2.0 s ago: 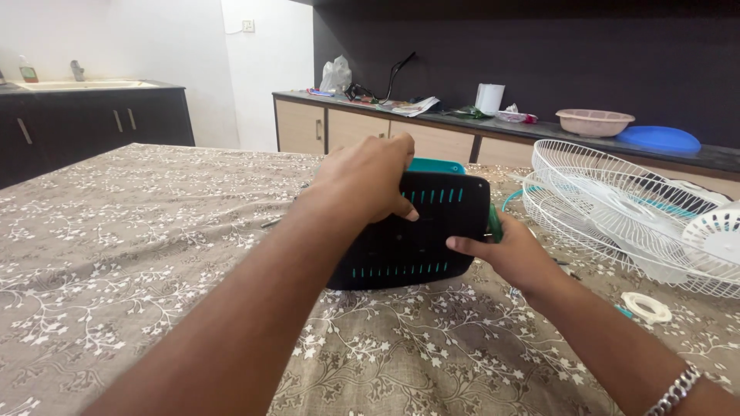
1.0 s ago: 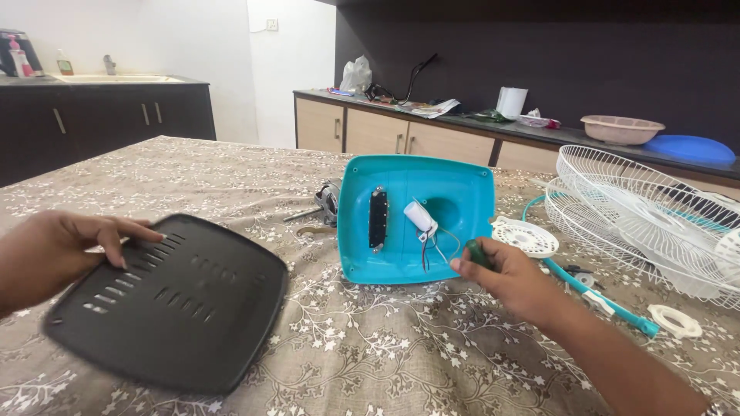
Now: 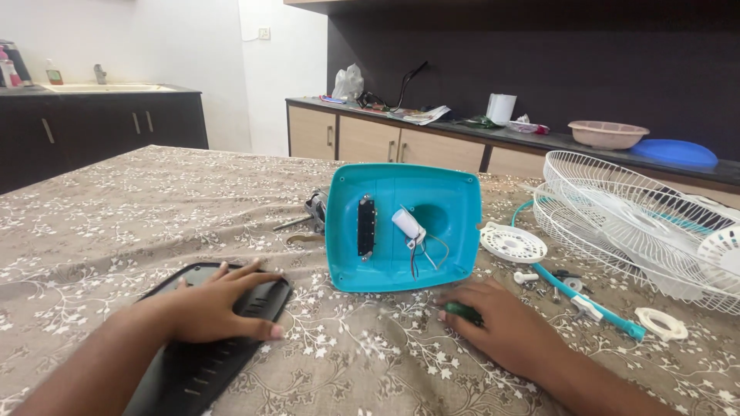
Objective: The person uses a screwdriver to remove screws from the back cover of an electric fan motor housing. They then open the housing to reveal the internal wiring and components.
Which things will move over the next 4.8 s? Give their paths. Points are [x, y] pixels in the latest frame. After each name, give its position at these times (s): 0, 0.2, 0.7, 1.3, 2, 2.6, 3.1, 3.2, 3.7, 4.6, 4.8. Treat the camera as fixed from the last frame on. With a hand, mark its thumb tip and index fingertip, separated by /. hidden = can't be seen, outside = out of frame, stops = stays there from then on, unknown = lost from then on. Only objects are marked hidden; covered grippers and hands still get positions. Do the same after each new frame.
black vented cover plate: [206, 335] [204, 331] [174, 328] stops
teal fan base housing with motor: [402, 228] [402, 228] [404, 230] [385, 187] [396, 204] [371, 201] [390, 202] [389, 202] [404, 206] stops
green-handled screwdriver: [459, 310] [461, 313] [462, 314] [471, 278] [480, 240] [500, 217] [447, 228] [446, 226] [459, 227] [440, 230] [437, 230]
left hand: [276, 337]/[274, 277] [270, 318]/[267, 265] [361, 261]/[345, 243] [334, 226]/[340, 228] [386, 227]/[377, 226] [391, 234]/[379, 231] [403, 236]/[391, 230] [401, 233]/[391, 232] [400, 234]/[392, 235] [406, 237]/[396, 232] [408, 238]/[397, 233]
right hand: [447, 319]/[440, 299] [452, 325]/[441, 302] [456, 324]/[446, 303] [474, 238]/[468, 250] [461, 240]/[451, 251] [486, 215]/[482, 214] [425, 233]/[428, 224] [424, 228]/[428, 219] [437, 227]/[441, 221] [423, 233]/[430, 221] [425, 234]/[421, 224]

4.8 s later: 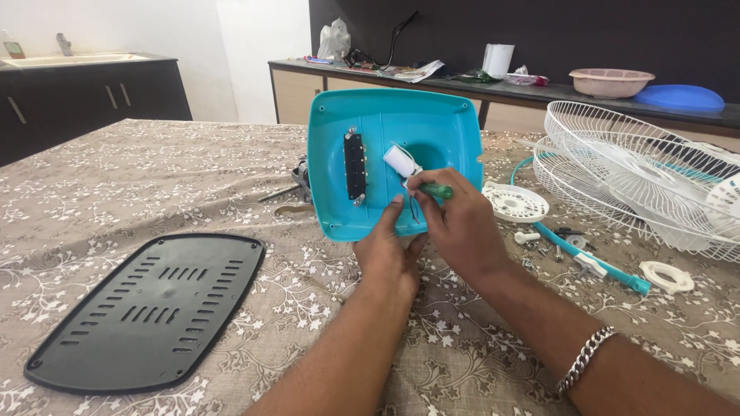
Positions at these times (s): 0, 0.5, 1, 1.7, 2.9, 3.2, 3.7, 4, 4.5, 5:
green-handled screwdriver: [431, 188] [439, 186] [433, 174] [439, 196] [426, 187] [423, 185] [425, 185] [422, 186] [418, 189] [415, 188]
left hand: [401, 199]/[389, 194] [401, 197]/[387, 192] [398, 196]/[382, 190] [398, 197]/[385, 190] [396, 212]/[378, 199] stops
right hand: [418, 193]/[414, 182] [424, 192]/[420, 180] [416, 188]/[412, 178] [462, 169]/[414, 184] [432, 194]/[443, 200] [429, 196]/[443, 205] [430, 197]/[449, 201] [423, 193]/[445, 204] [430, 199]/[428, 196] [431, 198]/[422, 191]

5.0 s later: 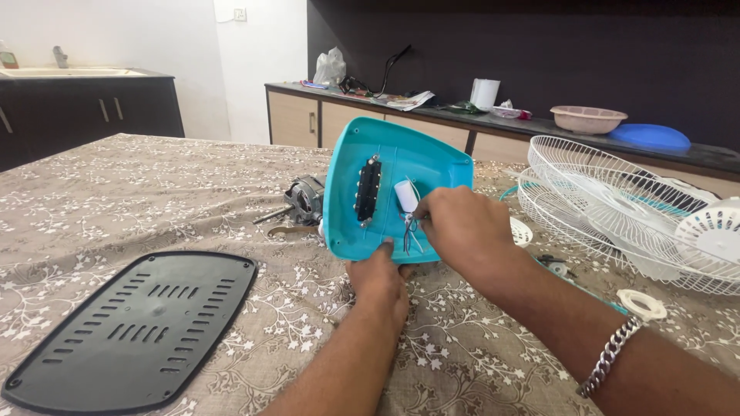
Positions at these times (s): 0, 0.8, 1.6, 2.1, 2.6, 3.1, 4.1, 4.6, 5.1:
green-handled screwdriver: [413, 216] [418, 217] [430, 219] [429, 214] [424, 212] [437, 197] [536, 266] hidden hidden
left hand: [389, 240]/[374, 226] [391, 240]/[372, 227] [393, 238]/[371, 225] [393, 235]/[378, 226] [393, 233]/[376, 227] [390, 233]/[370, 227] [387, 230]/[366, 228] [396, 223]/[377, 218] [340, 188]/[313, 174]
right hand: [427, 226]/[419, 219] [427, 227]/[428, 214] [424, 236]/[441, 215] [403, 222]/[423, 245] [409, 214]/[422, 218] [425, 207]/[437, 200] [526, 281]/[528, 280] [455, 222]/[448, 245] [453, 244]/[448, 240]

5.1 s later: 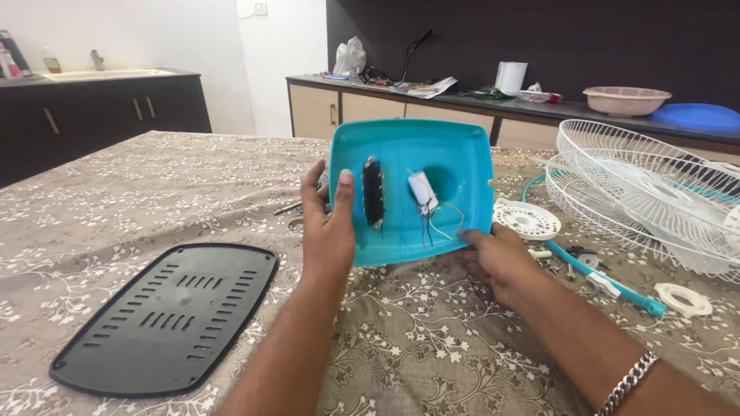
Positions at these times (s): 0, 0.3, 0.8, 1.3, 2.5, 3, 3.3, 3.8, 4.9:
teal fan base housing with motor: [410, 192] [401, 206] [411, 211] [413, 212] [405, 209] stops
green-handled screwdriver: hidden hidden [412, 222] [399, 220] [384, 188] hidden hidden hidden hidden
left hand: [346, 181]/[321, 168] [327, 183]/[322, 167] [382, 199]/[366, 174] [376, 199]/[364, 177] [368, 190]/[364, 177] [372, 196]/[362, 175] stops
right hand: [465, 233]/[461, 230] [501, 214]/[490, 211] [407, 188]/[384, 202] [387, 192]/[363, 202] [358, 222]/[375, 174] [376, 209]/[368, 189] [381, 204]/[358, 184] [382, 203]/[365, 189] [371, 202]/[353, 188]

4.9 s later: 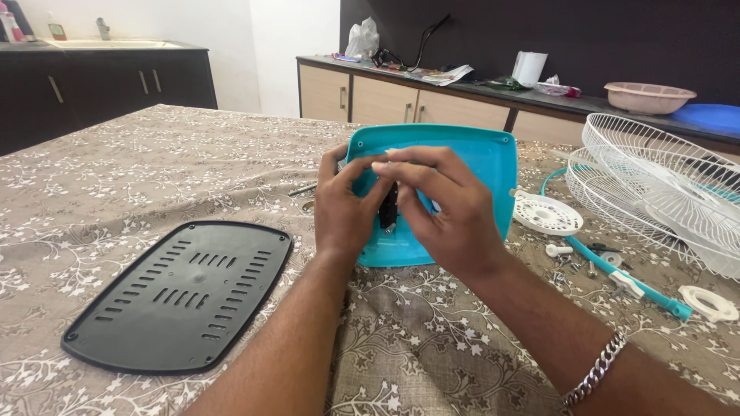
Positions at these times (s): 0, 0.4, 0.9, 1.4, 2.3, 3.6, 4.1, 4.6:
green-handled screwdriver: hidden hidden hidden hidden [439, 142] [459, 178] [519, 199] [572, 244]
left hand: [391, 177]/[382, 157] [391, 176]/[380, 159] [390, 175]/[381, 157] [391, 178]/[378, 158] [389, 175]/[391, 157] [425, 191]/[416, 186] [418, 196]/[380, 160] [374, 190]/[347, 181]
right hand: [399, 183]/[381, 167] [396, 179]/[392, 158] [405, 186]/[390, 165] [396, 195]/[390, 165] [422, 149]/[418, 128] [443, 166]/[423, 190] [482, 215]/[482, 214] [559, 268]/[556, 260]

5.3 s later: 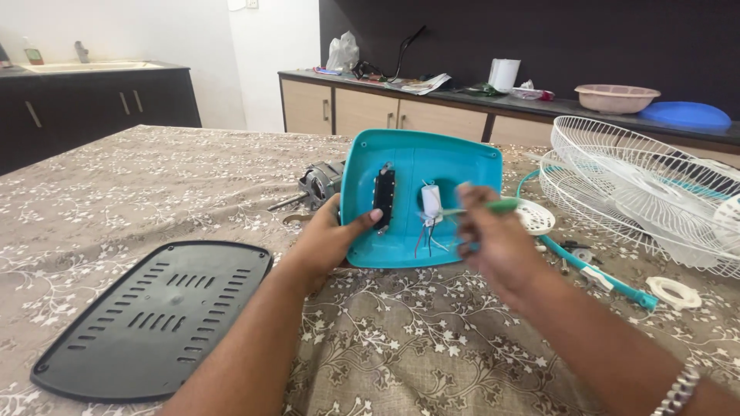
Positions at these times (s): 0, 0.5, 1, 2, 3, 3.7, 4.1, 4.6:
teal fan base housing with motor: [420, 199] [400, 163] [412, 183] [418, 196] [423, 200] stops
green-handled screwdriver: [486, 207] [408, 246] [415, 255] [415, 262] [416, 248] stops
left hand: [378, 211]/[368, 200] [372, 193]/[358, 190] [380, 209]/[367, 199] [384, 218]/[371, 201] [387, 217]/[378, 208] [390, 243]/[380, 206] stops
right hand: [468, 189]/[466, 209] [412, 238]/[400, 230] [417, 243]/[399, 252] [412, 250]/[391, 257] [417, 254]/[421, 253] [416, 250]/[421, 239] [414, 252]/[420, 251] [414, 254]/[417, 247]

